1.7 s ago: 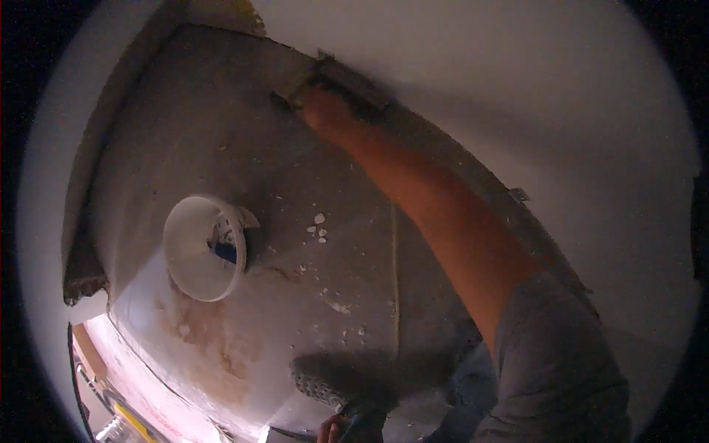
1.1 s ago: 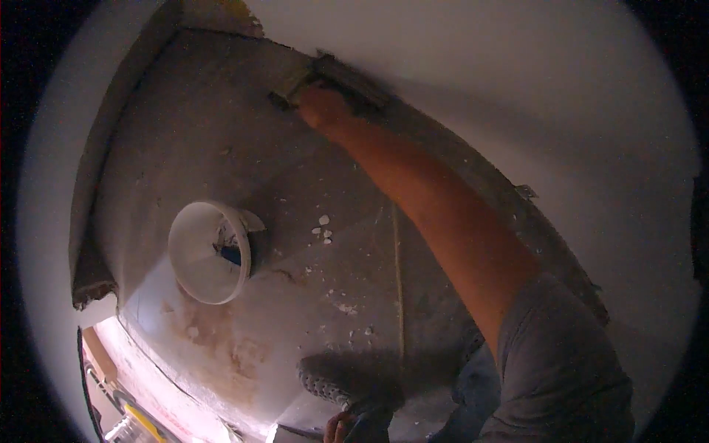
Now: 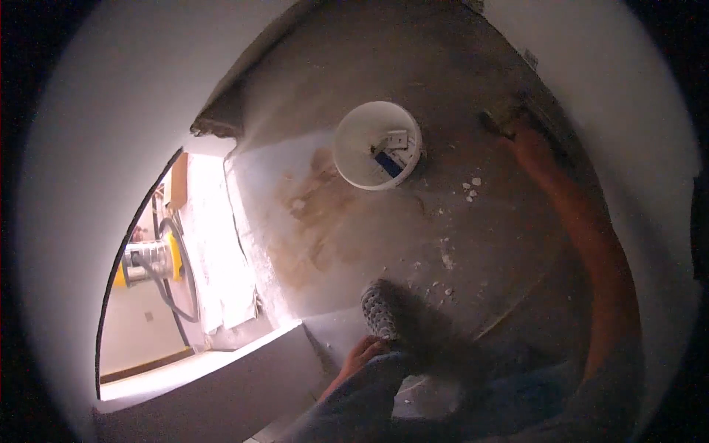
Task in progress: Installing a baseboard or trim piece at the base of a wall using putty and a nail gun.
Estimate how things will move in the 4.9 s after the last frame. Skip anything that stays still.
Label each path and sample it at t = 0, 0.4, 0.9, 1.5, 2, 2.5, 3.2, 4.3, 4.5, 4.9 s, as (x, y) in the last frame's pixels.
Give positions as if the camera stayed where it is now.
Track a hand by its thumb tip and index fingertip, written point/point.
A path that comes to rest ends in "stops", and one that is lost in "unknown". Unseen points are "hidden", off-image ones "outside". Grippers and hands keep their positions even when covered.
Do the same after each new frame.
yellow pneumatic nail gun with hose: (518, 122) (524, 120) (522, 124) (523, 126) (523, 126) (526, 121) (527, 103) (430, 325) (430, 317) (435, 304)
white plastic bucket: (378, 145) (378, 145) (378, 145) (378, 145) (378, 145) (386, 143) (373, 351) (373, 418) stops
left hand: (378, 342)/(382, 340) (381, 339)/(384, 336) (379, 339)/(381, 340) (369, 318)/(373, 320) (378, 241)/(385, 238) (388, 172)/(386, 170) (364, 386)/(360, 375) outside (361, 436)/(359, 433) (368, 420)/(367, 418)
right hand: (502, 139)/(516, 116) (511, 133)/(520, 118) (511, 144)/(521, 134) (499, 139)/(512, 120) (523, 148)/(527, 124) (521, 136)/(527, 108) (527, 123)/(535, 98) (457, 325)/(422, 324) (453, 312)/(417, 318) (457, 299)/(421, 303)

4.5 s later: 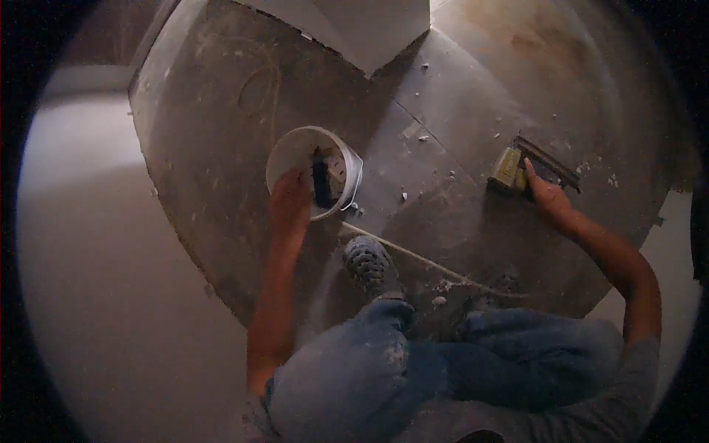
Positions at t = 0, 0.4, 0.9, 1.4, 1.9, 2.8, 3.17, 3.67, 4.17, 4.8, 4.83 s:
small metal mounting clip: hidden hidden (298, 176) (385, 74) (377, 66) (371, 67) (377, 62) (382, 60) (378, 62) (399, 67) (399, 67)
left hand: (300, 177)/(296, 171) (317, 169)/(313, 166) (291, 177)/(291, 172) (380, 81)/(379, 84) (373, 70)/(371, 74) (363, 62)/(366, 65) (368, 59)/(371, 58) (374, 59)/(381, 58) (367, 61)/(376, 61) (399, 75)/(397, 76) (400, 76)/(397, 76)
right hand: (536, 193)/(530, 159) (535, 191)/(533, 158) (530, 198)/(531, 160) (526, 209)/(531, 160) (523, 206)/(530, 161) (529, 194)/(529, 161) (525, 210)/(527, 165) unknown

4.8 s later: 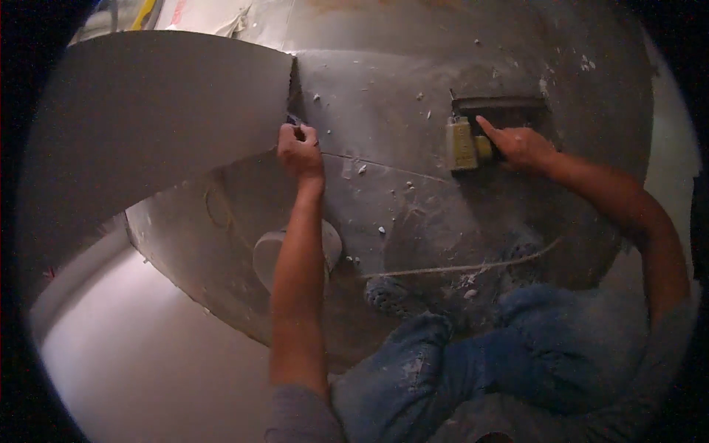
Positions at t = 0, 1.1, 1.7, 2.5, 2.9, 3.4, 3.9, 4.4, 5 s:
small metal mounting clip: (295, 121) (289, 112) (284, 112) (282, 111) (280, 121) stops
left hand: (302, 127)/(299, 130) (305, 124)/(300, 117) (301, 133)/(291, 117) (296, 121)/(289, 107) (295, 133)/(288, 120) (295, 135)/(291, 111) (298, 147)/(288, 121) (298, 140)/(290, 118) (301, 134)/(291, 117)

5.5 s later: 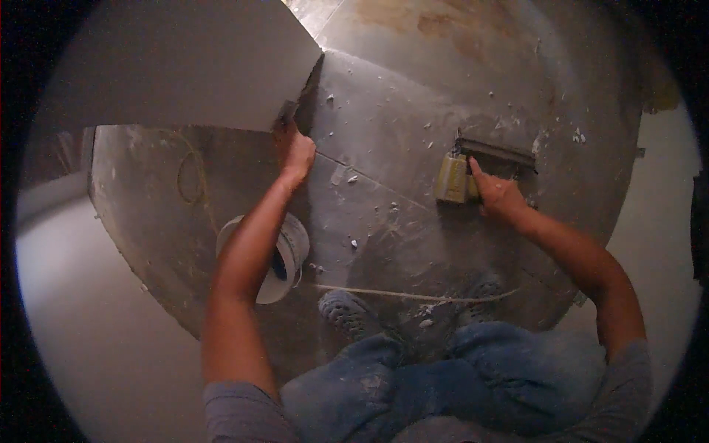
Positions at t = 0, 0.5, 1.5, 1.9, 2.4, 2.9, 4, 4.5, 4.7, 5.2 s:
yellow pneumatic nail gun with hose: (475, 174) (475, 174) (474, 175) (473, 175) (472, 171) (368, 121) (343, 113) (342, 113) (342, 113) (357, 112)
small metal mounting clip: (287, 112) (290, 107) (295, 96) (294, 96) (297, 95) (293, 98) (308, 99) (304, 99) (301, 98) (297, 101)
left hand: (299, 134)/(292, 117) (301, 131)/(293, 113) (308, 126)/(303, 112) (304, 122)/(298, 105) (302, 125)/(293, 100) (298, 118)/(300, 117) (299, 99)/(317, 100) (297, 97)/(309, 103) (295, 103)/(308, 104) (301, 127)/(307, 130)
right hand: (485, 192)/(474, 158) (485, 193)/(474, 158) (484, 207)/(475, 160) (485, 206)/(475, 160) (484, 189)/(471, 153) (386, 127)/(367, 110) (355, 117)/(348, 108) (353, 118)/(347, 109) (354, 118)/(342, 108) (367, 122)/(353, 108)

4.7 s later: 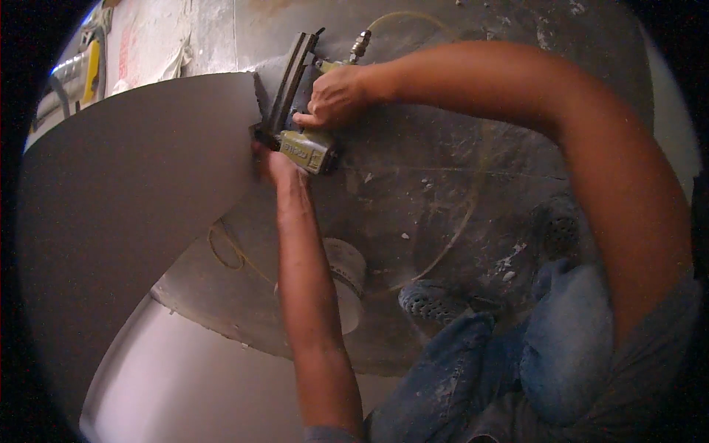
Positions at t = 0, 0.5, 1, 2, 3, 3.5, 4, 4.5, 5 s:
yellow pneumatic nail gun with hose: (306, 117) (313, 113) (315, 118) (301, 136) (300, 136) (313, 139) (379, 135) (469, 188) (464, 202)
left hand: (263, 132)/(276, 123) (282, 151)/(291, 148) (320, 154)/(312, 156) (306, 178)/(291, 176) (300, 179)/(288, 172) (309, 180)/(292, 178) (371, 223)/(338, 202) (466, 298)/(453, 286) (435, 329)/(418, 333)
right hand: (321, 115)/(304, 112) (329, 116)/(306, 111) (311, 121)/(319, 123) (303, 146)/(306, 148) (300, 146)/(305, 148) (314, 146)/(307, 149) (384, 138)/(396, 143) (481, 169)/(457, 171) (482, 160)/(481, 170)

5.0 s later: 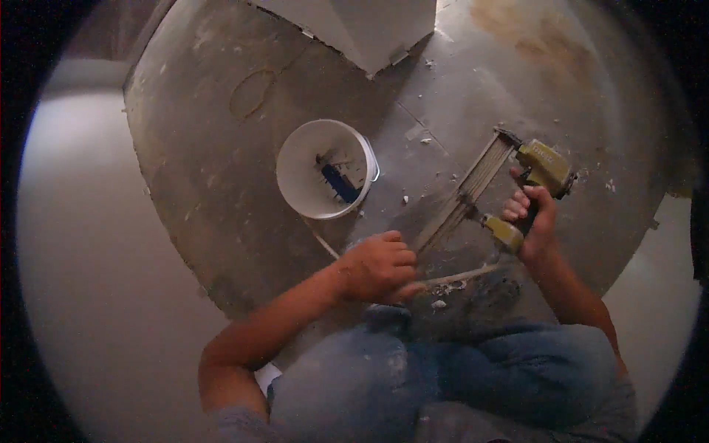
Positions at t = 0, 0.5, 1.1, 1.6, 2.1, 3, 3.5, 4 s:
yellow pneumatic nail gun with hose: (516, 190) (522, 207) (515, 204) (508, 204) (511, 196) (507, 192) (505, 180) (537, 152)
silver strip of nails: hidden hidden hidden hidden (355, 146) (466, 165) (481, 151) (529, 112)
left hand: (411, 275)/(399, 266) (328, 152)/(326, 152) (317, 159)/(315, 158) (326, 160)/(319, 154) (356, 153)/(352, 138) (470, 170)/(461, 164) (449, 163)/(440, 173) (415, 164)/(418, 171)
right hand: (530, 186)/(524, 191) (532, 209)/(524, 204) (519, 208)/(507, 198) (510, 211)/(497, 201) (511, 209)/(509, 218) (506, 211)/(501, 215) (507, 192)/(505, 203) (550, 155)/(546, 159)

